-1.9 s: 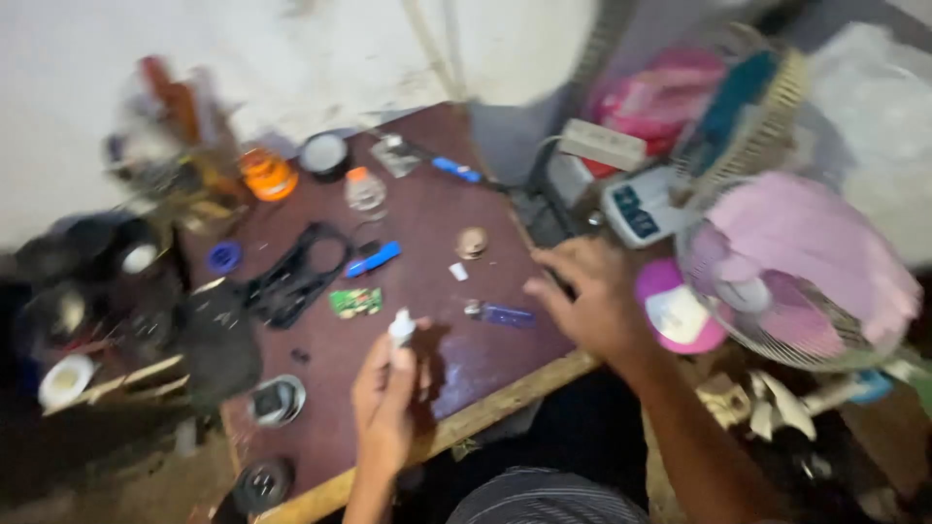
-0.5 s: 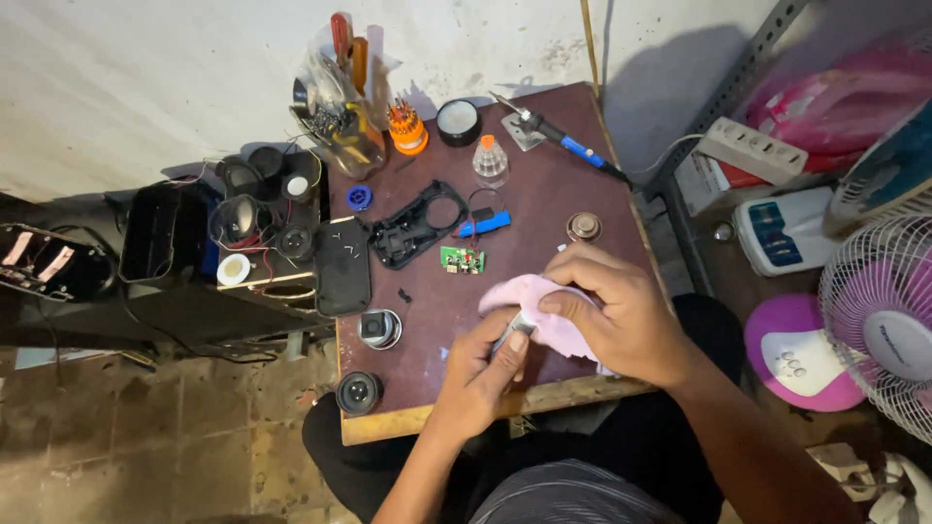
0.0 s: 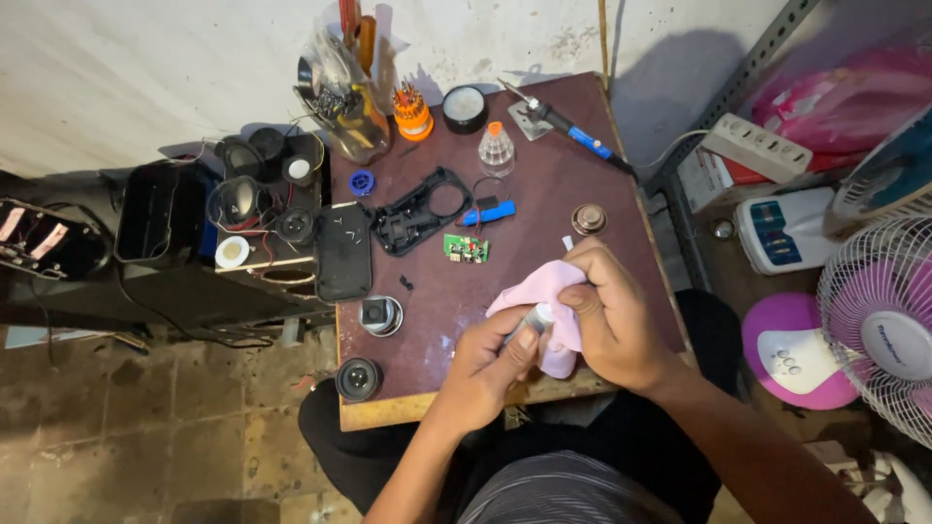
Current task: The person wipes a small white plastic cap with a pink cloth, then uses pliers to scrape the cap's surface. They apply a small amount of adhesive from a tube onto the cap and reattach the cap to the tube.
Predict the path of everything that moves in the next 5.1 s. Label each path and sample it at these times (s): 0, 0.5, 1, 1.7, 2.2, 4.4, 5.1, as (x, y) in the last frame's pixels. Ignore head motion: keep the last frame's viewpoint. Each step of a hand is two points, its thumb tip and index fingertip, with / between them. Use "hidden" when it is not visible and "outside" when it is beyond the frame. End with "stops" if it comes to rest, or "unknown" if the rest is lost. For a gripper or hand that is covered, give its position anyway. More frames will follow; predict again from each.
adhesive tube: (530, 326) (524, 355) (514, 374) (506, 356) (515, 340) (468, 327) (469, 328)
pink cloth: (548, 303) (634, 257) (634, 350) (534, 355) (571, 354) hidden hidden
left hand: (531, 332)/(555, 337) (508, 360)/(557, 359) (500, 377)/(551, 370) (529, 366)/(542, 347) (528, 354)/(530, 331) (481, 326)/(498, 310) (482, 327)/(497, 313)
right hand: (571, 283)/(564, 290) (683, 245)/(694, 237) (626, 305)/(652, 279) (538, 333)/(532, 336) (546, 319)/(539, 309) unknown

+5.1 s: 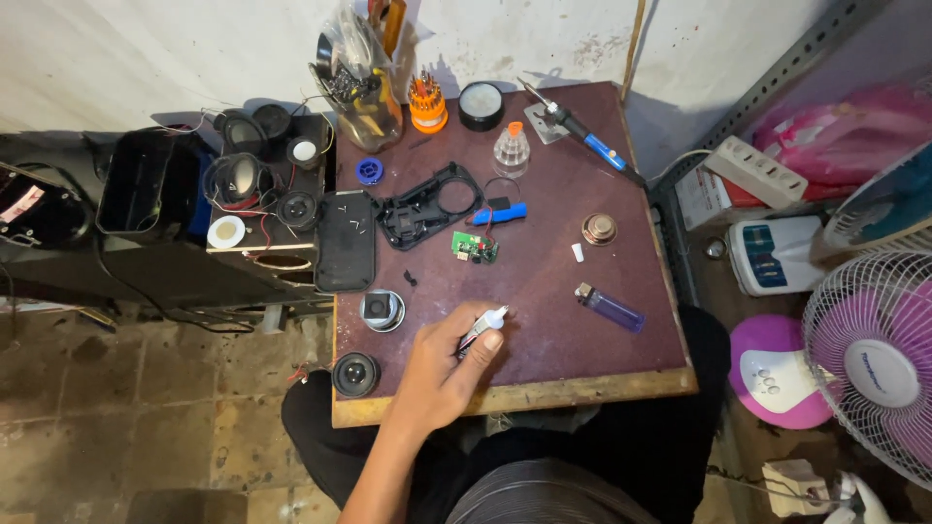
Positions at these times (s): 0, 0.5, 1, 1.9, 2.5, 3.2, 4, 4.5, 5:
adhesive tube: (481, 329) (489, 328) (476, 338) (487, 361) (487, 364) (488, 364) stops
small white plastic cap: (578, 252) (578, 252) (562, 262) (526, 325) (512, 331) (515, 330) (525, 331) stops
left hand: (495, 329)/(510, 316) (506, 330)/(515, 317) (496, 338)/(505, 314) (512, 364)/(521, 324) (508, 370)/(520, 334) (510, 369)/(522, 334) (511, 371)/(527, 336) (515, 367)/(531, 331) (516, 363)/(532, 330)

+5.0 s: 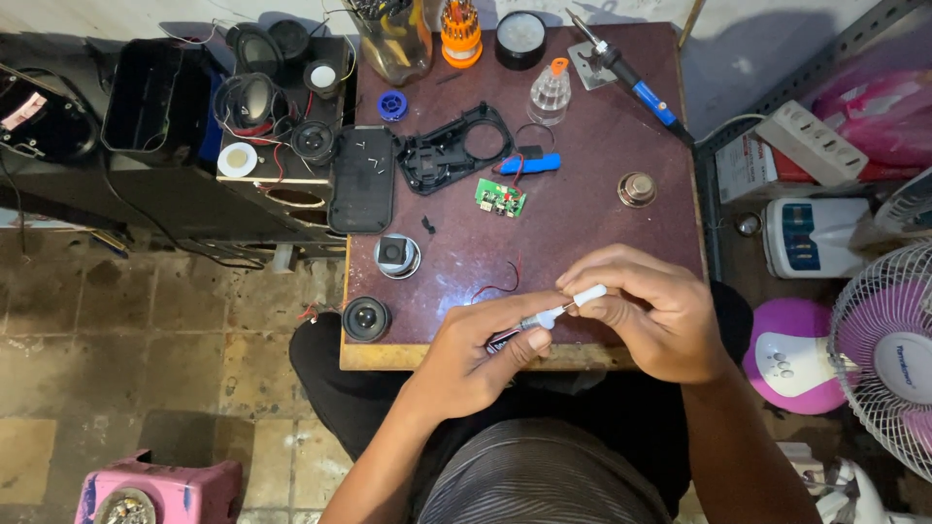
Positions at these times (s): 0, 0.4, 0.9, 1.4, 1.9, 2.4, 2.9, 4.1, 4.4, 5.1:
small white plastic cap: (590, 295) (583, 298) (580, 300) (581, 303) (584, 299) (593, 291) (592, 280) (662, 234) (619, 252) (596, 273)
left hand: (549, 326)/(571, 293) (548, 330)/(563, 300) (550, 329)/(565, 306) (553, 330)/(568, 308) (557, 329)/(576, 304) (572, 324)/(584, 301) (565, 314)/(581, 301) (543, 307)/(562, 303) (548, 309)/(567, 303) (555, 320)/(567, 303)
right hand: (580, 297)/(566, 290) (572, 303)/(558, 295) (570, 307)/(555, 297) (569, 312)/(556, 303) (577, 304)/(565, 293) (595, 288)/(578, 284) (602, 278)/(582, 275) (666, 239)/(648, 234) (627, 258)/(603, 256) (602, 282)/(580, 265)

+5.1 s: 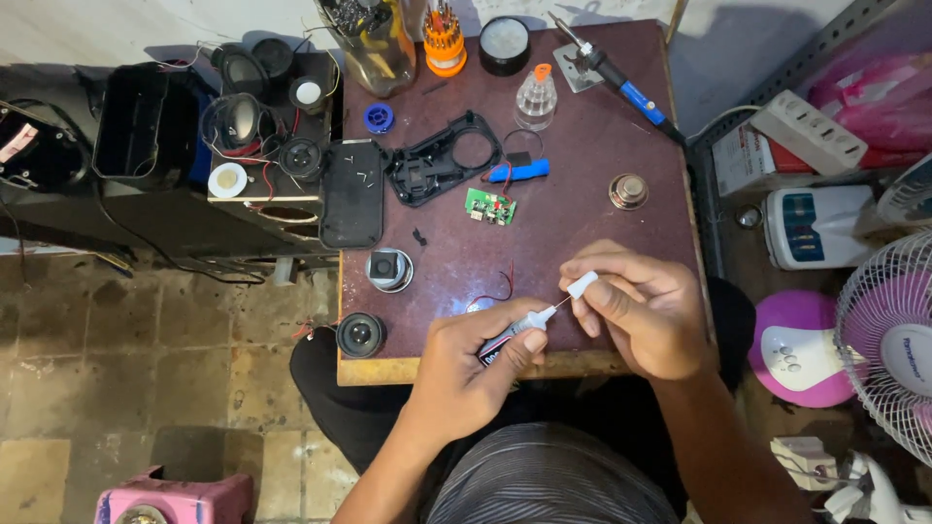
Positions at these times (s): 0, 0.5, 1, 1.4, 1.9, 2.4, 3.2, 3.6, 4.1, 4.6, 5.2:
adhesive tube: (515, 333) (517, 332) (519, 339) (520, 336) (516, 336) (513, 334) (471, 299) (470, 298) (469, 299) (471, 296) (481, 284)
small white plastic cap: (582, 284) (578, 290) (601, 265) (600, 266) (589, 268) (564, 276) stops
yellow-handled pliers: hidden hidden hidden hidden hidden hidden hidden (371, 6) (370, 13) outside (516, 175)
thin metal wire: (562, 301) (560, 304) (568, 309) (576, 300) (568, 306) (568, 299) (499, 259) (498, 259) (498, 259) (498, 256) (521, 246)
left hand: (542, 334)/(555, 314) (544, 332)/(558, 314) (549, 340)/(561, 311) (549, 337)/(562, 308) (547, 339)/(557, 306) (542, 337)/(551, 303) (487, 297)/(491, 269) (487, 297)/(493, 268) (487, 297)/(495, 269) (488, 296)/(492, 266) (463, 250)/(499, 222)
right hand: (591, 291)/(569, 274) (584, 293)/(568, 281) (606, 262)/(585, 255) (606, 264)/(584, 257) (599, 264)/(580, 256) (566, 273)/(557, 265) (431, 14)/outside outside/(415, 11) outside outside (607, 141)/(623, 131)

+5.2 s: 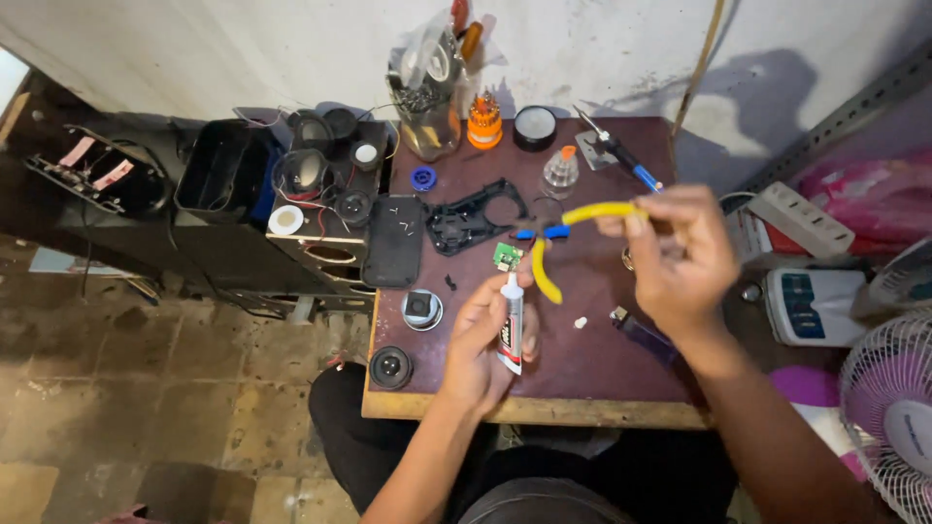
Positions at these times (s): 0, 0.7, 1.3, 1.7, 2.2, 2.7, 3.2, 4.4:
adhesive tube: (511, 326) (548, 341) (568, 362) (530, 339) (530, 338) (539, 343) hidden (553, 364)
yellow-handled pliers: (548, 236) (563, 312) (585, 345) (620, 323) (601, 329) (602, 338) (717, 271) (638, 355)
thin metal wire: (547, 296) (577, 285) (572, 297) (569, 304) (569, 302) (565, 315) (683, 234) (594, 367)
left hand: (498, 294)/(530, 274) (558, 315)/(580, 299) (594, 363)/(609, 344) (554, 343)/(561, 312) (557, 340)/(564, 311) (553, 341)/(571, 337) (533, 345)/(547, 371) (569, 367)/(581, 360)
right hand: (625, 213)/(638, 207) (603, 353)/(606, 331) (578, 378)/(567, 365) (604, 325)/(594, 309) (592, 329)/(585, 310) (586, 332)/(595, 333) (695, 259)/(727, 307) (619, 329)/(635, 334)

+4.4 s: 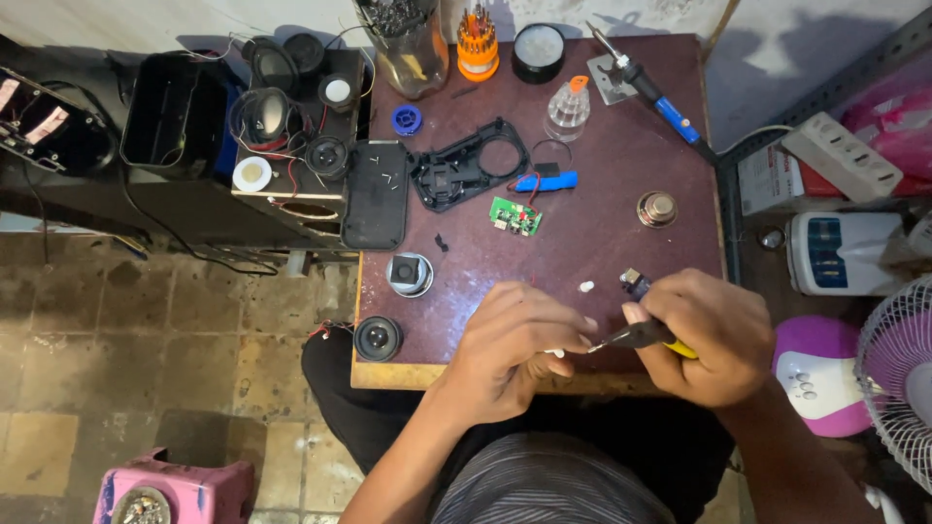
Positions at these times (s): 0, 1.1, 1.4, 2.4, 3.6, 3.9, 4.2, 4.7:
adhesive tube: (552, 352) (554, 346) (554, 343) (539, 328) (513, 332) (489, 331) (506, 310) (521, 316)
yellow-handled pliers: (651, 333) (634, 327) (634, 324) (616, 309) (593, 315) (733, 279) (723, 273) (647, 305)
thin metal wire: (599, 346) (578, 334) (578, 330) (567, 307) hidden hidden (695, 217) (599, 283)
left hand: (570, 356)/(585, 347) (574, 367)/(586, 329) (575, 360)/(587, 328) (569, 329)/(579, 314) (539, 317)/(550, 335) (512, 324)/(526, 342) (524, 302)/(549, 305) (553, 316)/(538, 241)
right hand: (630, 305)/(648, 310) (624, 301)/(636, 304) (629, 297)/(639, 302) (608, 303)/(612, 298) (589, 316)/(600, 301) (690, 259)/(698, 278) (698, 245)/(701, 275) (630, 293)/(631, 298)

